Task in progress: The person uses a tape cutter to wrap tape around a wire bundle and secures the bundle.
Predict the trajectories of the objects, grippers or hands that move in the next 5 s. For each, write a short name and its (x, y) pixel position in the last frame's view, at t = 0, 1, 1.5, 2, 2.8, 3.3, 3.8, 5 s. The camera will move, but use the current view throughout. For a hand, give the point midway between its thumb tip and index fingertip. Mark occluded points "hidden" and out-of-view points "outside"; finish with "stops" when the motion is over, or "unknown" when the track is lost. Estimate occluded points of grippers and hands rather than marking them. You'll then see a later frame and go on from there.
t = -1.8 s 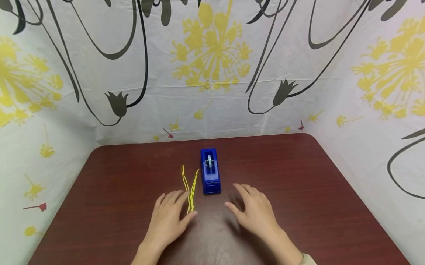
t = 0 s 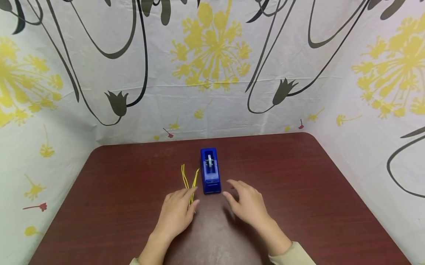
left hand: (201, 194) (205, 192) (207, 192) (209, 190) (211, 186) (211, 184) stops
right hand: (229, 187) (224, 185) (222, 184) (223, 182) (222, 180) (220, 180) (218, 180) (216, 177)

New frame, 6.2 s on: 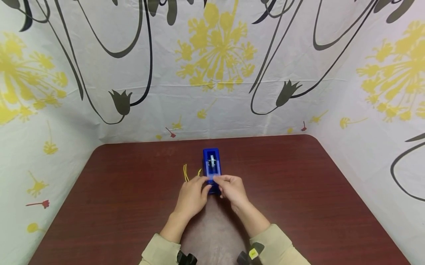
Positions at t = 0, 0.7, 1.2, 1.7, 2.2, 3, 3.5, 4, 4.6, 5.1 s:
right hand: (217, 179) (217, 181) (216, 182) (217, 184) (217, 185) (217, 188) (218, 191) (219, 192) stops

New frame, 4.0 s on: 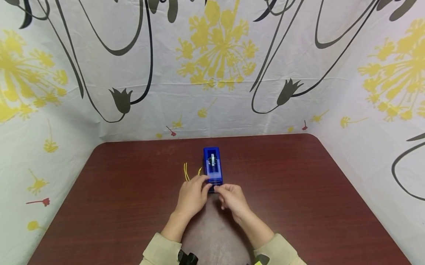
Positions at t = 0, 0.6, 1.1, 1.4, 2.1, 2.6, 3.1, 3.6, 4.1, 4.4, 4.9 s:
clear tape strip: (214, 176) (215, 177) (214, 178) (215, 179) (215, 180) (216, 181) (216, 182) stops
right hand: (219, 191) (220, 193) (220, 194) (220, 195) (220, 198) (221, 199) (221, 200) stops

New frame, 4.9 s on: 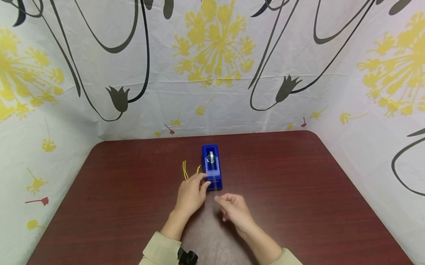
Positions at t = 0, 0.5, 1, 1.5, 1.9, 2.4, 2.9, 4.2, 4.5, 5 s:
yellow wire bundle: (189, 175) (189, 175) (189, 175) (189, 175) (189, 175) (189, 175) (189, 175) (193, 188) (189, 186) (187, 187)
left hand: (213, 179) (213, 179) (213, 179) (213, 179) (213, 179) (213, 179) (206, 181) (193, 192) (187, 194) (185, 196)
right hand: (220, 201) (219, 203) (219, 205) (218, 209) stops

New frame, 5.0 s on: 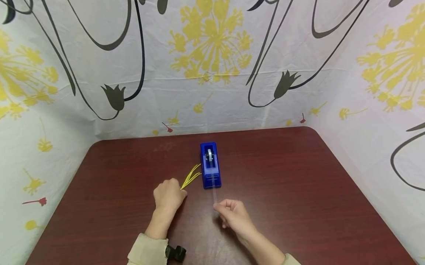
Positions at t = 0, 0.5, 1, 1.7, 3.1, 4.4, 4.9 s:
yellow wire bundle: (183, 187) (182, 187) (181, 186) (174, 191) (177, 195) (185, 198) (193, 199)
left hand: (183, 194) (183, 193) (185, 192) (177, 196) (180, 196) (189, 198) (196, 199)

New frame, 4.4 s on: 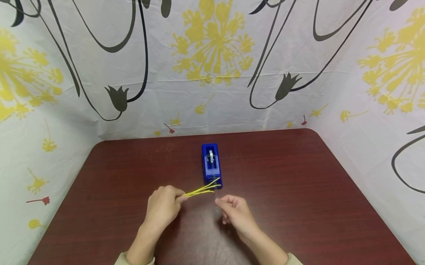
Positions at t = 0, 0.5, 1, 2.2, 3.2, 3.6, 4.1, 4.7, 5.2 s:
yellow wire bundle: (187, 196) (194, 197) (197, 196) (206, 198) (213, 198) stops
left hand: (190, 199) (197, 200) (200, 199) (207, 203) (214, 203) stops

